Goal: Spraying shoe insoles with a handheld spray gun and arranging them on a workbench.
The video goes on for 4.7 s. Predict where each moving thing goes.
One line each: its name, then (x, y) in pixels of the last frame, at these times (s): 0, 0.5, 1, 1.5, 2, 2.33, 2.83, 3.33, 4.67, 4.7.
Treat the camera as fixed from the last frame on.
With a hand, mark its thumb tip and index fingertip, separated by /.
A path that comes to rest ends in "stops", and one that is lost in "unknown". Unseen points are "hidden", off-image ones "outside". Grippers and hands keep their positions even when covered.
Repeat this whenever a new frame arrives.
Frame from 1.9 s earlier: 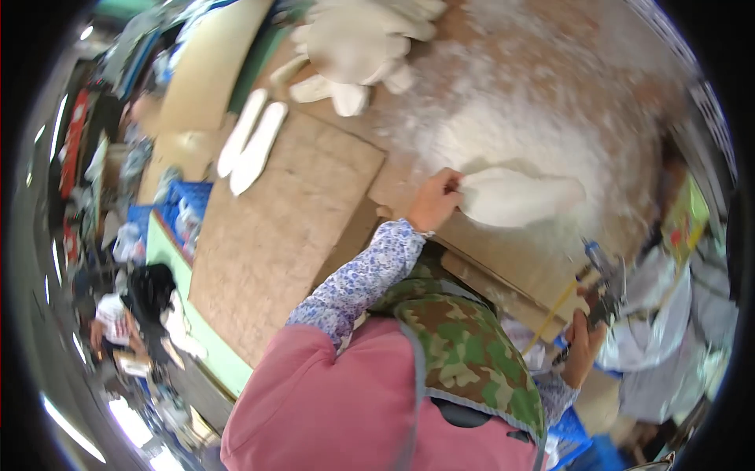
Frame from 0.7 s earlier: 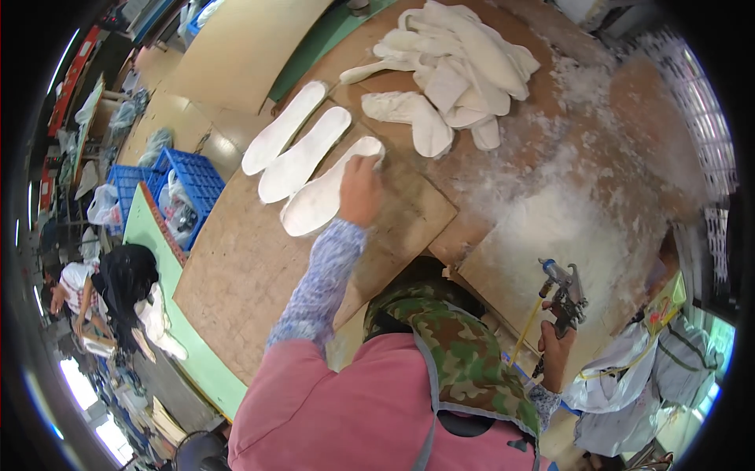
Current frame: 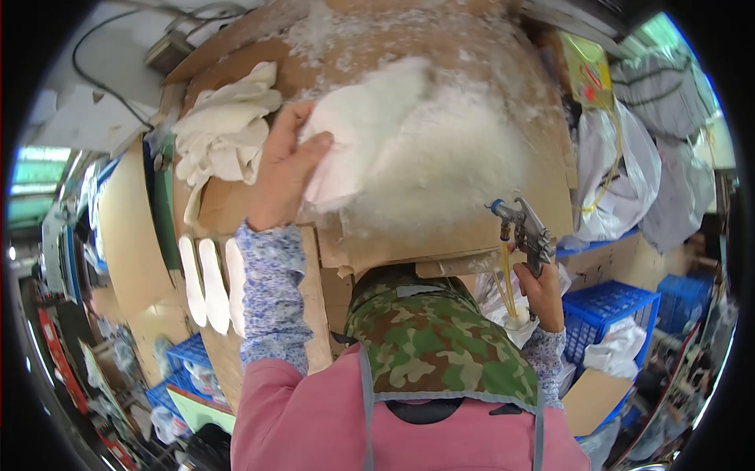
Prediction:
metal spray gun with blue nozzle: (527, 230) (534, 232) (515, 180) (517, 161) (512, 165) (501, 169) (496, 172) (473, 184) (464, 198) (468, 197)
white shoe insole: (363, 130) (417, 171) stops
left hand: (324, 137)/(319, 111) (368, 176)/(378, 151) (465, 181)/(471, 155) (466, 180)/(471, 153) (466, 181)/(471, 155) (462, 189)/(460, 160) (452, 194)/(451, 165) (437, 208)/(433, 179) (402, 231)/(401, 202) (402, 231)/(401, 202)
right hand: (517, 267)/(516, 251) (530, 267)/(529, 253) (513, 215)/(515, 196) (517, 193)/(518, 176) (514, 197)/(516, 180) (506, 202)/(507, 184) (502, 207)/(502, 188) (484, 216)/(482, 198) (478, 232)/(474, 209) (480, 230)/(476, 208)

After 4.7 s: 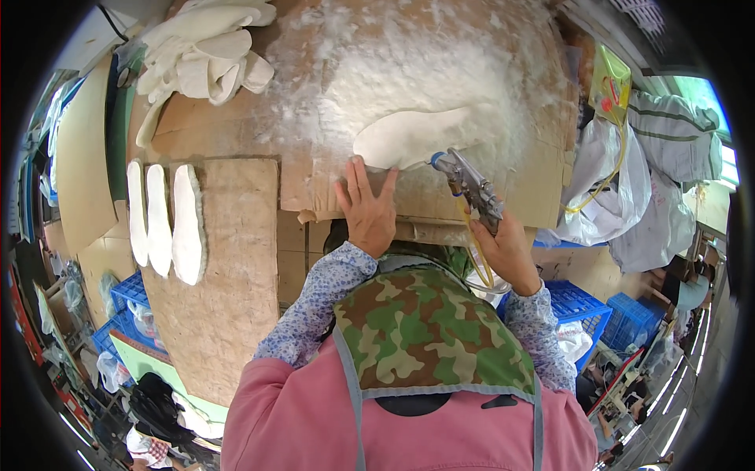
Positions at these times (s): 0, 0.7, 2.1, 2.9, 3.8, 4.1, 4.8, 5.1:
metal spray gun with blue nozzle: (471, 186) (477, 170) (468, 191) (526, 177) (539, 170) (508, 146) (459, 132) (482, 157)
white shoe insole: (413, 135) (419, 136) (423, 136) (423, 136) (295, 117) (228, 212) (226, 205) (226, 205)
left hand: (385, 200)/(392, 169) (359, 167)/(351, 145) (400, 202)/(412, 173) (385, 199)/(391, 175) (228, 162)/(235, 140) (207, 268)/(202, 255) (193, 212)/(189, 197) (224, 82)/(219, 60)
right hand: (474, 225)/(476, 200) (480, 214)/(480, 193) (477, 228)/(479, 203) (511, 218)/(511, 205) (529, 205)/(525, 186) (504, 186)/(498, 163) (459, 176)/(454, 155) (473, 202)/(471, 176)

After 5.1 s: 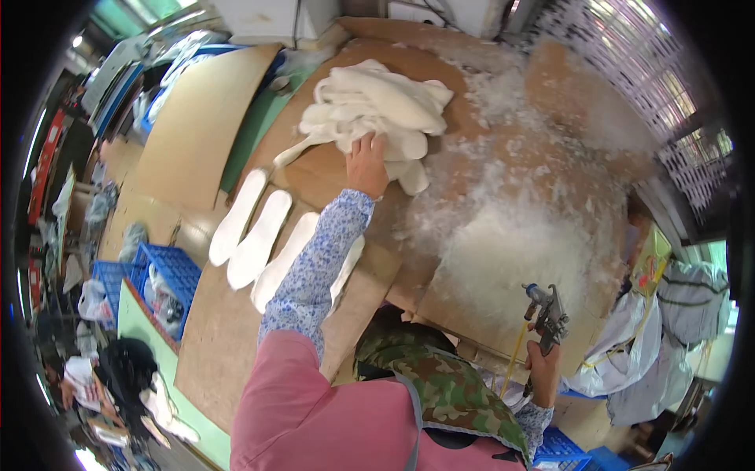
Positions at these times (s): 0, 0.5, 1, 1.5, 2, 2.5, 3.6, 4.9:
metal spray gun with blue nozzle: (549, 316) (564, 344) (573, 357) (546, 327) (591, 317) (586, 316) (537, 315) (536, 332)
white shoe insole: (389, 100) (456, 115) (546, 278) (528, 272) (524, 271) stops
cream fleece-backed insole: hidden (440, 173) (390, 203) stops
left hand: (378, 161)/(384, 139) (461, 100)/(467, 78) (502, 280)/(523, 285) (492, 300)/(511, 297) (509, 300)/(529, 292) (531, 293)/(544, 283) (465, 279)/(470, 263) (462, 274)/(465, 261)
right hand: (531, 345)/(536, 326) (543, 367)/(547, 355) (554, 375)/(559, 362) (541, 355)/(548, 337) (574, 342)/(580, 330) (572, 341)/(581, 327) (533, 343)/(540, 328) (534, 359)/(539, 340)

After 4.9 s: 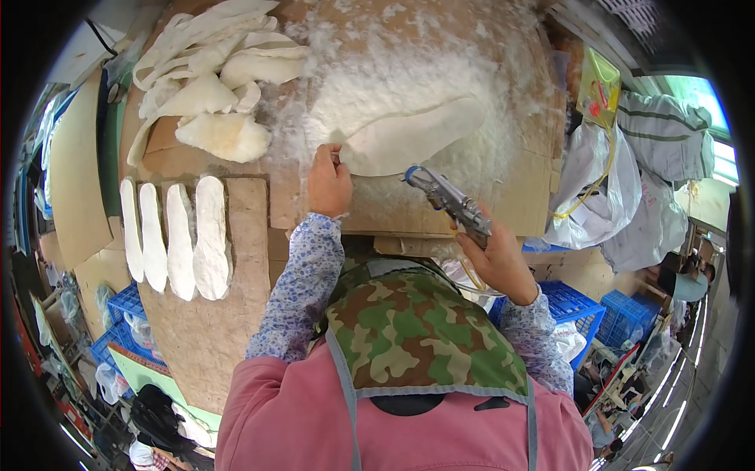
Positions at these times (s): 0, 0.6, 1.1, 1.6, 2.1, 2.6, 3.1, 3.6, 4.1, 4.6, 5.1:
metal spray gun with blue nozzle: (451, 201) (504, 185) (569, 165) (530, 143) (460, 137) (474, 154) (487, 175) (496, 189) (495, 178) (505, 179) (510, 178)
white shoe insole: (410, 134) (414, 138) (421, 130) (272, 226) (246, 251) (226, 229) stops
cream fleece-backed insole: (223, 137) (223, 137) (223, 137) (223, 137) (223, 137) (223, 137) (200, 94) (336, 124) (332, 123) (326, 125) (410, 59)
left hand: (340, 165)/(337, 149) (342, 165)/(339, 148) (370, 151)/(370, 129) (248, 264)/(235, 241) (252, 312)/(239, 307) (203, 188)/(196, 175) (191, 105)/(180, 84) (353, 171)/(375, 161) (281, 89)/(289, 74) (276, 93)/(281, 82) (375, 40)/(381, 30)
right hand: (461, 239)/(460, 212) (503, 222)/(507, 198) (550, 200)/(549, 184) (525, 185)/(523, 180) (463, 182)/(456, 157) (465, 199)/(467, 169) (470, 214)/(472, 194) (477, 220)/(478, 207) (478, 211)/(480, 192) (488, 208)/(489, 191) (493, 207)/(493, 191)

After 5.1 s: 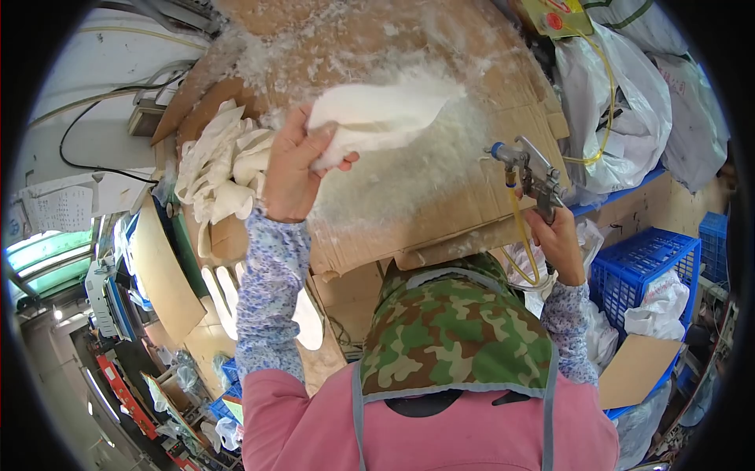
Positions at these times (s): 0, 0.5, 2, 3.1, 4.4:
metal spray gun with blue nozzle: (533, 177) (486, 172) (468, 116) (412, 196) (424, 205)
cream fleece-backed insole: (380, 115) (384, 154) stops
left hand: (332, 126)/(336, 107) (348, 212)/(344, 185) (433, 141)/(423, 113) (379, 233)/(370, 206) (373, 225)/(378, 196)
right hand: (527, 214)/(522, 197) (497, 212)/(490, 191) (482, 154)/(478, 134) (435, 225)/(425, 202) (444, 234)/(436, 206)

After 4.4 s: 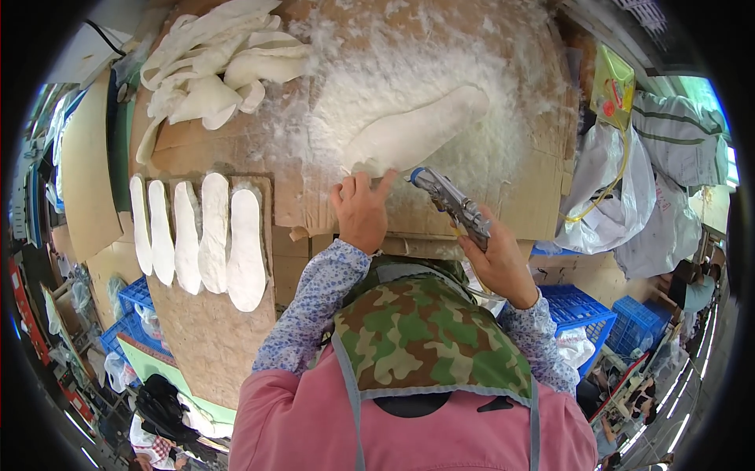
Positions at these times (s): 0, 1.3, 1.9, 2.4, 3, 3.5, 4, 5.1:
metal spray gun with blue nozzle: (453, 204) (558, 177) (527, 157) (412, 174) (376, 194) (372, 202) (421, 203) (461, 186)
cream fleece-backed insole: (415, 131) (415, 130) (317, 176) (111, 318) (178, 307) (169, 328) (157, 310) (157, 310)
left hand: (371, 197)/(391, 171) (351, 166)/(346, 152) (269, 218)/(262, 190) (99, 352)/(89, 333) (187, 351)/(180, 350) (173, 305)/(146, 298) (173, 281)/(143, 277) (247, 70)/(248, 47)
right hand: (462, 240)/(464, 210) (538, 211)/(540, 190) (519, 199)/(515, 177) (420, 218)/(413, 192) (392, 244)/(386, 215) (388, 250)/(382, 221) (423, 243)/(420, 221) (444, 220)/(446, 201)

